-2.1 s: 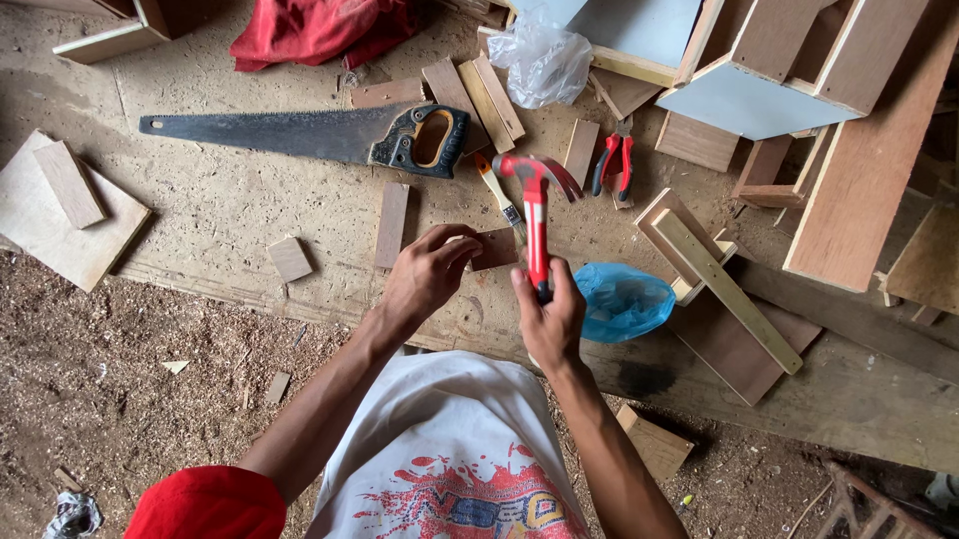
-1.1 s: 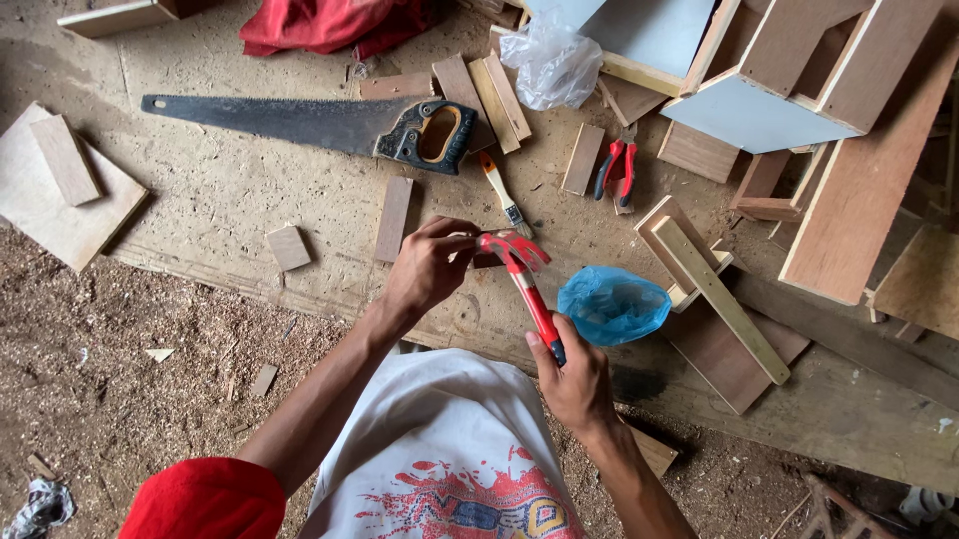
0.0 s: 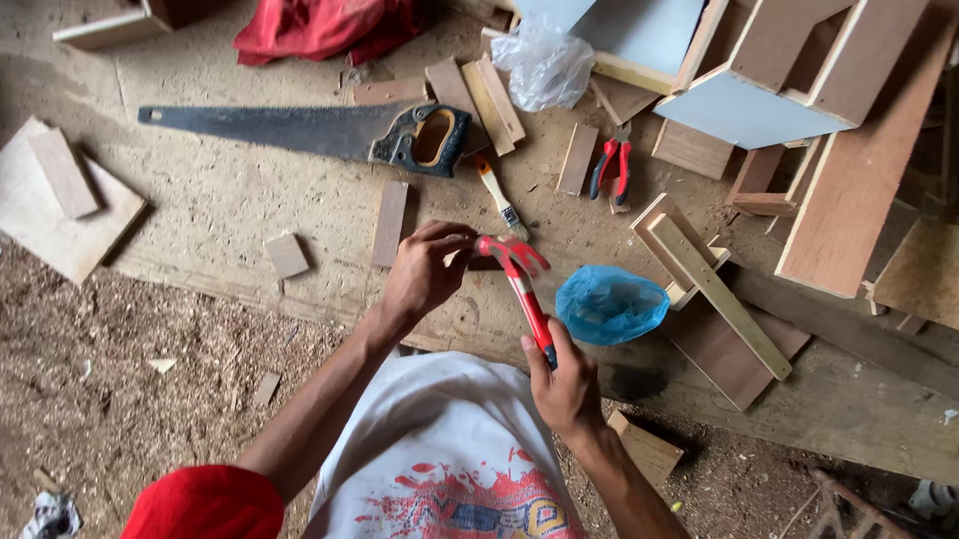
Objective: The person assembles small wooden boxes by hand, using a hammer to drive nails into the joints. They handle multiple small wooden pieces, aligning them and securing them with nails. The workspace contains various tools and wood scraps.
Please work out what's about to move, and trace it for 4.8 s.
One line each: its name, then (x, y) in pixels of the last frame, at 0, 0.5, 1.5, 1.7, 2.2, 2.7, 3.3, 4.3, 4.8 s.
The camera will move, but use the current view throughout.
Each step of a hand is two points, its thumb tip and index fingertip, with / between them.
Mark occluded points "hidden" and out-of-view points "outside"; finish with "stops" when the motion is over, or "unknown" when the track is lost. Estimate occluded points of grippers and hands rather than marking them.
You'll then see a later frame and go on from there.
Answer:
red claw hammer: (527, 299) (539, 309) (534, 244) (525, 244) (522, 241) (521, 244) (531, 311) (559, 299) (522, 227)
left hand: (468, 249)/(477, 240) (468, 251)/(480, 244) (479, 294)/(476, 228) (485, 285)/(477, 231) (484, 272)/(481, 233) (486, 270)/(486, 237) stops
right hand: (528, 338)/(537, 321) (531, 340)/(543, 325) (503, 269)/(522, 273) (495, 268)/(515, 273) (494, 268)/(515, 272) (497, 269)/(514, 275) (519, 339)/(534, 335) (535, 336)/(539, 343) (488, 263)/(512, 259)

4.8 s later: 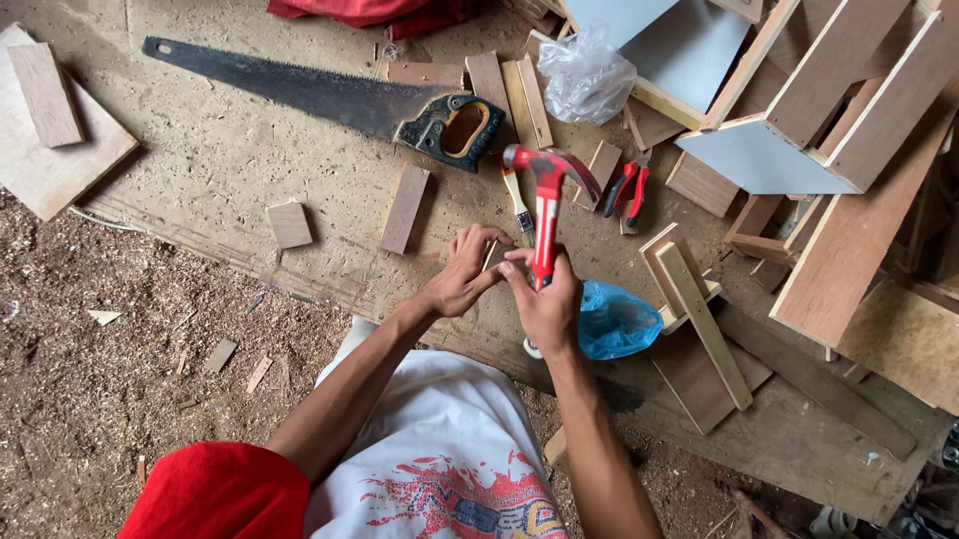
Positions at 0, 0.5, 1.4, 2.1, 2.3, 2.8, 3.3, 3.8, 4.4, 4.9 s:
red claw hammer: (545, 237) (549, 243) (554, 325) (548, 331) (535, 331) (550, 324) (570, 330) (549, 303) (571, 245) (566, 243)
small wooden box: (501, 258) (502, 260) (516, 259) (519, 256) (514, 254) (518, 255) stops
left hand: (505, 271)/(506, 238) (507, 271)/(509, 245) (516, 264)/(518, 237) (519, 264)/(522, 237) (518, 264)/(522, 238) (516, 264)/(519, 236) (516, 261)/(515, 231) (516, 257)/(517, 230) (515, 256)/(513, 228) (514, 240)/(507, 241)
right hand: (506, 265)/(530, 265) (519, 270)/(529, 271) (535, 342)/(545, 353) (552, 346)/(531, 357) (541, 348)/(518, 359) (541, 348)/(528, 359) (544, 343)/(554, 344) (530, 324)/(529, 342) (526, 263)/(549, 267) (521, 261)/(546, 265)

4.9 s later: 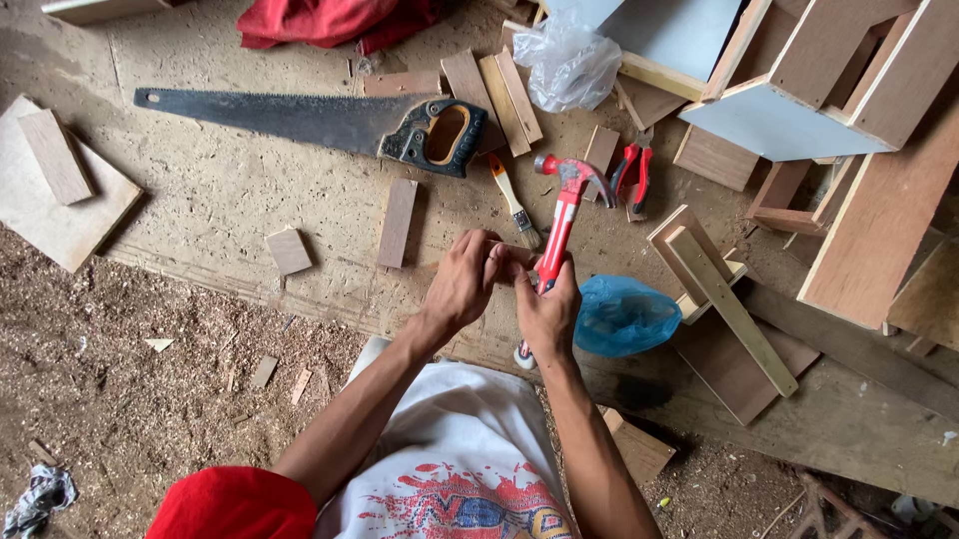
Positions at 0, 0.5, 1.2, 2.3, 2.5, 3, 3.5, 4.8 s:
red claw hammer: (557, 240) (557, 241) (569, 251) (556, 245) (554, 245) (552, 310) (552, 304) (535, 328)
right hand: (513, 265)/(540, 265) (510, 272)/(534, 257) (508, 267)/(534, 256) (501, 270)/(522, 248) (504, 268)/(523, 245) (532, 337)/(545, 328) (529, 327)/(535, 329) (524, 351)/(539, 359)

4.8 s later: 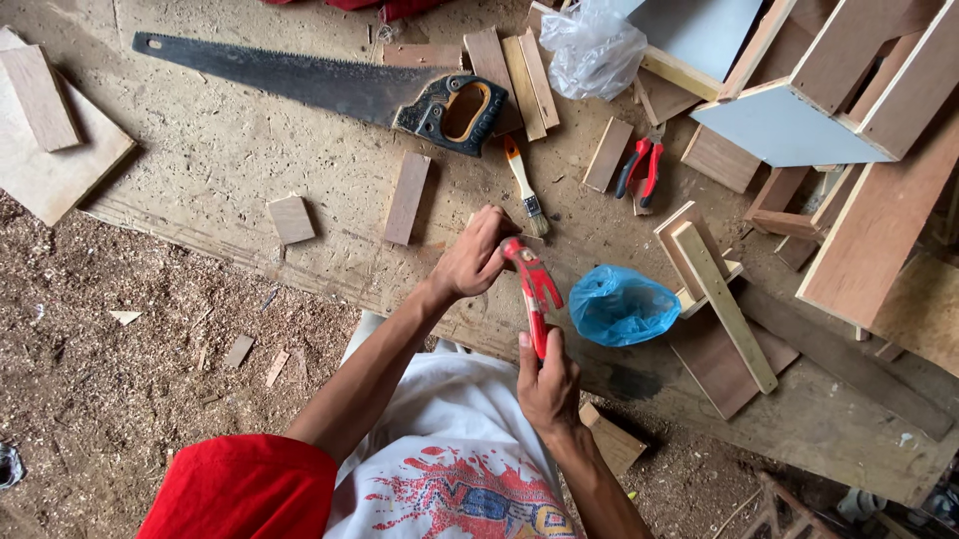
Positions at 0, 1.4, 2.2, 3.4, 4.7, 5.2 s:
red claw hammer: (535, 314) (532, 306) (540, 314) (569, 287) (573, 241) (566, 235)
left hand: (506, 245)/(508, 233) (507, 247)/(510, 234) (510, 244)/(508, 235) (511, 241)/(516, 228) (522, 273)/(518, 226) (516, 282)/(517, 224)
right hand: (523, 336)/(536, 345) (521, 336)/(534, 340) (527, 332)/(540, 335) (550, 310)/(559, 320) (527, 254)/(547, 265) (529, 255)/(544, 259)

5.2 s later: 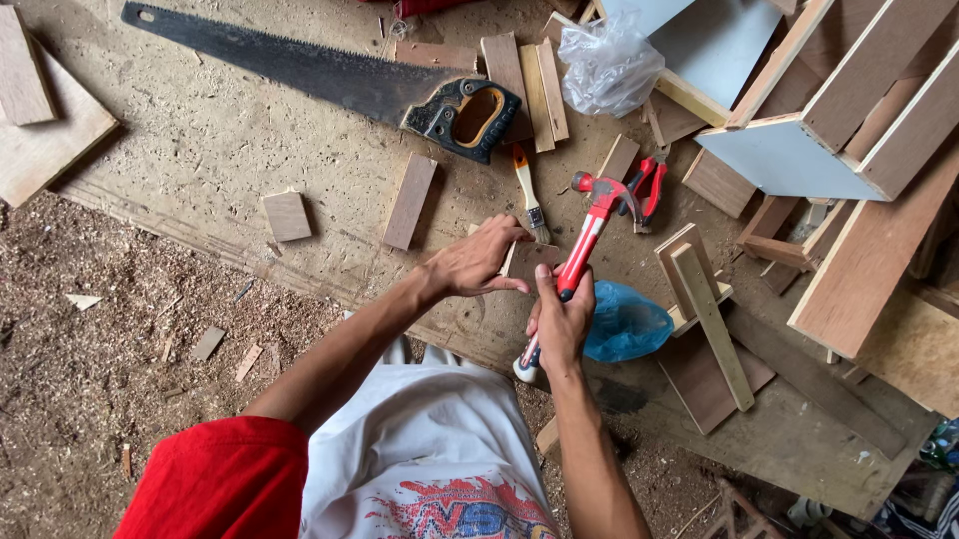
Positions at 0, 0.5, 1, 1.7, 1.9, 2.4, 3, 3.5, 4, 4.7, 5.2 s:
red claw hammer: (580, 250) (585, 259) (549, 313) (542, 325) (548, 338) (564, 363) (523, 309) (520, 313) (594, 309) (589, 273) (607, 327)
small wooden box: (529, 264) (528, 258) (519, 243) (523, 246) (522, 250) (520, 251) (519, 239) (515, 246) (513, 251) (526, 257) (521, 258)
left hand: (525, 293)/(528, 234) (528, 283)/(527, 227) (524, 273)/(523, 220) (520, 270)/(519, 217) (521, 271)/(520, 220) (522, 269)/(522, 216) (519, 274)/(516, 226) (514, 274)/(514, 227) (509, 275)/(508, 224) (520, 280)/(521, 227) (528, 285)/(528, 230)
right hand: (543, 267)/(555, 272) (557, 280)/(558, 290) (531, 346)/(537, 356) (518, 341)/(525, 338) (521, 343)/(531, 343) (536, 351)/(548, 342) (493, 342)/(493, 352) (493, 340)/(496, 348) (553, 320)/(552, 332) (557, 287)/(556, 294) (590, 357)/(587, 360)

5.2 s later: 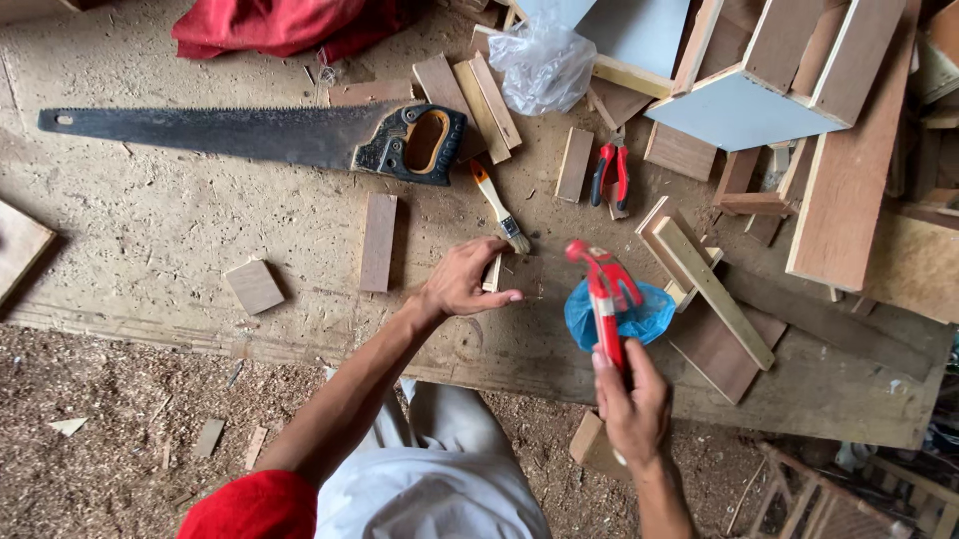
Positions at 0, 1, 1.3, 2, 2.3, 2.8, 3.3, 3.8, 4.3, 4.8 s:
red claw hammer: (605, 322) (642, 289) (665, 299) (660, 315) (669, 329) (656, 314) (664, 308) (662, 316) (649, 305) (663, 336)
small wooden box: (506, 274) (495, 351) (485, 349) (484, 377) (492, 390) (492, 382) (503, 380) (496, 377) (482, 357) (470, 387)
left hand: (519, 298)/(506, 244) (540, 328)/(564, 289) (530, 319)/(542, 312) (551, 350)/(526, 325) (571, 367)/(549, 343) (548, 357)/(526, 328) (540, 339)/(539, 351) (535, 343)/(528, 349) (518, 321)/(525, 321) (494, 365)/(550, 351)
right hand: (596, 356)/(594, 359) (656, 306)/(657, 289) (672, 317)/(676, 296) (685, 329)/(685, 308) (701, 327)/(696, 316) (680, 316)/(679, 307) (668, 313)/(664, 310) (655, 323)/(651, 316) (658, 321)/(662, 305) (714, 348)/(698, 332)

